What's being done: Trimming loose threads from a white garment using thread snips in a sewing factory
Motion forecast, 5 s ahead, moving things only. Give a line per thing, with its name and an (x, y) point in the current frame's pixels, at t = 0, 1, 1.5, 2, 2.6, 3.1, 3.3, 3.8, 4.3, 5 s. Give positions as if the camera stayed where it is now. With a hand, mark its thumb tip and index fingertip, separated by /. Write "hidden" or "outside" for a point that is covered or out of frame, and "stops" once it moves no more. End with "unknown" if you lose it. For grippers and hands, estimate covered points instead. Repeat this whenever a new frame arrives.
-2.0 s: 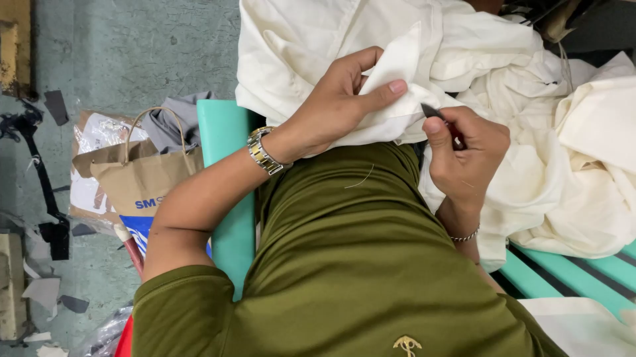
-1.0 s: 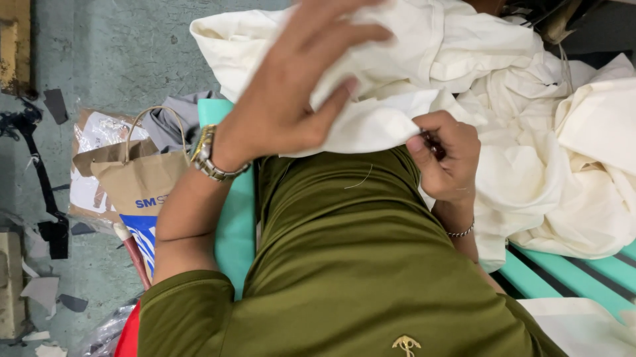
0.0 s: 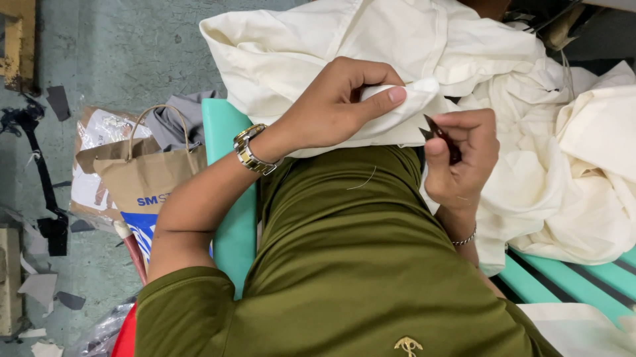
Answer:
white garment: (353, 55) (367, 79) (339, 61) (336, 58) (330, 59) (325, 60) (322, 61) (329, 66) (317, 65) (341, 35)
red thread snips: (442, 140) (453, 56) (395, 32) (373, 51) (371, 51) (372, 43) (367, 43) (375, 49) (372, 60) (380, 58)
left hand: (406, 93)/(400, 109) (359, 31)/(358, 47) (325, 1)/(313, 8) (295, 7)/(306, 7) (300, 10)/(308, 17) (297, 11)/(309, 18) (300, 19)/(309, 24) (311, 24)/(313, 30) (250, 14)/(259, 28) (324, 64)/(333, 66)
right hand: (433, 141)/(442, 121) (444, 54)/(431, 36) (372, 20)/outside (348, 44)/(365, 42) (342, 43)/(364, 43) (344, 32)/(366, 36) (338, 38)/(362, 36) (346, 40)/(374, 41) (336, 58)/(348, 51) (352, 46)/(353, 65)

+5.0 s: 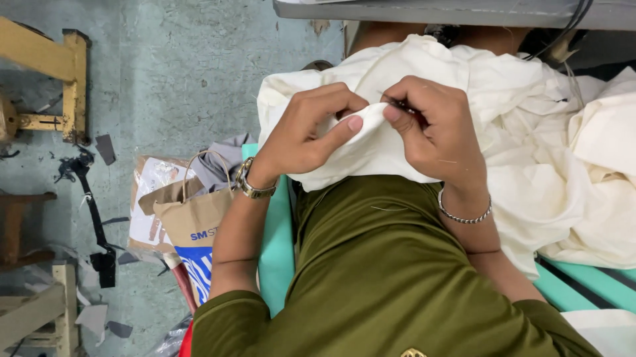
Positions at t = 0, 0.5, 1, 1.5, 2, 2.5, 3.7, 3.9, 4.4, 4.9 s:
white garment: (373, 94) (369, 90) (360, 92) (365, 90) (361, 94) (362, 103) (348, 91) (351, 94) (351, 102) (359, 81)
red thread snips: (405, 108) (412, 97) (395, 107) (396, 110) (390, 115) (395, 102) (372, 108) (374, 110) (379, 105) (382, 105)
left hand: (362, 119)/(367, 117) (347, 85)/(358, 91) (350, 95)/(360, 97) (354, 110)/(367, 107) (345, 108)/(342, 111) (334, 87)/(301, 116) (324, 84)/(334, 106) (329, 85)/(332, 112) (329, 84)/(310, 119) (322, 91)/(331, 103)
right hand: (382, 102)/(383, 114) (402, 107)/(409, 81) (377, 110)/(393, 96) (378, 111)/(394, 103) (365, 112)/(374, 107) (396, 106)/(403, 73) (358, 107)/(379, 80) (361, 112)/(382, 86) (372, 101)/(385, 80) (352, 112)/(360, 106)

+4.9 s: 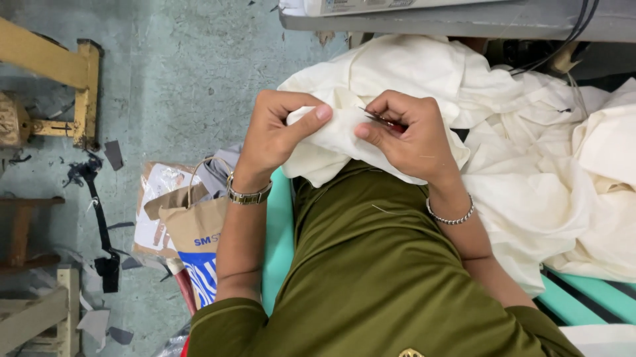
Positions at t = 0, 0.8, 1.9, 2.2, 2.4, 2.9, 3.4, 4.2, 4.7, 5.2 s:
white garment: (363, 99) (377, 117) (377, 115) (367, 115) (360, 113) (367, 109) (368, 101) (365, 111) (364, 106) (355, 103)
red thread snips: (386, 122) (406, 127) (424, 112) (405, 119) (394, 116) (382, 129) (385, 136) (412, 128) (395, 117) (384, 124)
left hand: (327, 109)/(336, 120) (359, 138)/(362, 126) (364, 145)/(358, 143) (353, 129)/(355, 131) (350, 128)/(351, 131) (358, 137)/(367, 135) (357, 142)/(366, 139) (350, 119)/(342, 135) (340, 106)/(347, 116) (345, 108)/(334, 133)
right hand: (356, 129)/(364, 123) (386, 118)/(387, 128) (405, 105)/(407, 110) (400, 128)/(392, 110) (381, 126)/(389, 112) (369, 131)/(372, 131) (354, 150)/(360, 114) (390, 127)/(396, 104) (387, 108)/(403, 85) (368, 124)/(386, 95)

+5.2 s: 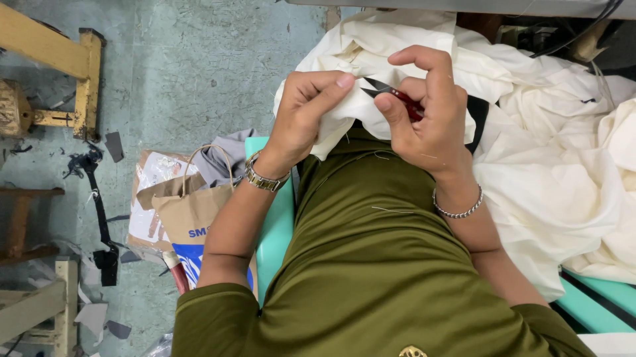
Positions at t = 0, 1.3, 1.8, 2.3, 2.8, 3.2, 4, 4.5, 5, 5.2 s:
white garment: (363, 74) (369, 73) (367, 77) (359, 75) (351, 67) (357, 65) (360, 72) (358, 72) (359, 78) (359, 79)
red thread snips: (396, 97) outside (402, 20) (394, 20) (390, 23) (408, 20) (400, 16) (391, 25) (383, 30) (384, 30)
left hand: (352, 80)/(339, 109) (356, 27)/(340, 41) (354, 43)/(351, 54) (350, 28)/(350, 37) (342, 9)/(350, 14) (345, 17)/(354, 22) (353, 21)/(359, 27) (354, 23)/(358, 25) (364, 35)/(361, 35) (366, 36)/(361, 37)
right hand: (378, 96)/(399, 65) outside (386, 14)/(383, 27) (380, 13)/(385, 14) (367, 27)/(388, 15) (386, 18)/(405, 15) (383, 23)/(390, 7) (371, 35)/(380, 20) (366, 35)/(376, 27) (366, 34)/(374, 31)

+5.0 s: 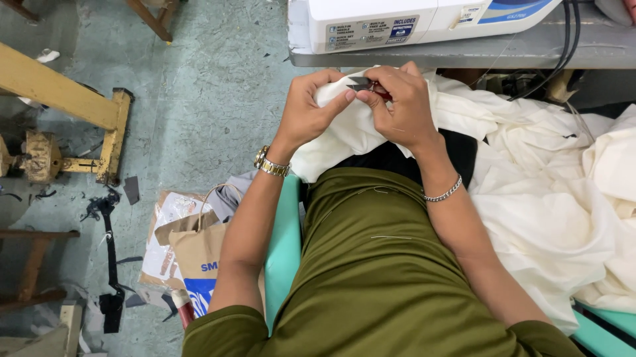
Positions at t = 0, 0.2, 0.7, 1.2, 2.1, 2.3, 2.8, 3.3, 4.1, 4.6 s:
white garment: (353, 124) (353, 124) (351, 120) (350, 114) (347, 116) (347, 115) (351, 114) (358, 110) (366, 112) (355, 113)
red thread snips: (371, 86) (371, 86) (378, 81) (381, 84) (374, 85) (373, 85) (382, 77) (409, 72) (406, 84) (387, 93)
left hand: (355, 90)/(353, 90) (356, 91)/(353, 92) (350, 86)/(352, 83) (337, 73)/(343, 75) (338, 75)/(326, 101) (340, 75)/(329, 101) (339, 75)/(319, 99) (325, 88)/(295, 111) (361, 92)/(365, 99) (349, 81)/(350, 95)
right hand: (357, 91)/(365, 84) (356, 90)/(363, 87) (363, 80)/(370, 78) (365, 82)/(372, 86) (362, 91)/(366, 82) (359, 91)/(365, 83) (364, 84)/(374, 69) (390, 67)/(395, 74) (390, 82)/(394, 73) (369, 99)/(381, 91)

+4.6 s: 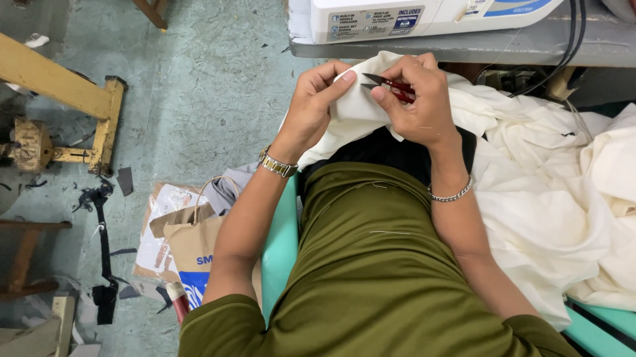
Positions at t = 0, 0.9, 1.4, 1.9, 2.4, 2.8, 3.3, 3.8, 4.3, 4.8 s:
white garment: (358, 107) (360, 110) (360, 108) (360, 106) (359, 107) (358, 108) (364, 100) (380, 106) (383, 107) (376, 103)
red thread snips: (391, 87) (395, 82) (395, 83) (396, 79) (387, 84) (393, 87) (432, 61) (449, 63) (447, 67) (448, 77)
left hand: (353, 73)/(353, 88) (355, 76)/(357, 92) (351, 73)/(355, 85) (345, 69)/(348, 77) (350, 74)/(353, 84) (349, 75)/(355, 83) (332, 64)/(338, 73) (369, 99)/(377, 71) (371, 100)/(372, 109) (355, 78)/(362, 88)
right hand: (372, 92)/(384, 85) (381, 80)/(389, 82) (382, 82)/(388, 83) (380, 74)/(393, 81) (369, 86)/(384, 83) (375, 82)/(389, 88) (414, 82)/(431, 67) (421, 97)/(438, 75) (418, 88)/(439, 70) (408, 65)/(442, 75)

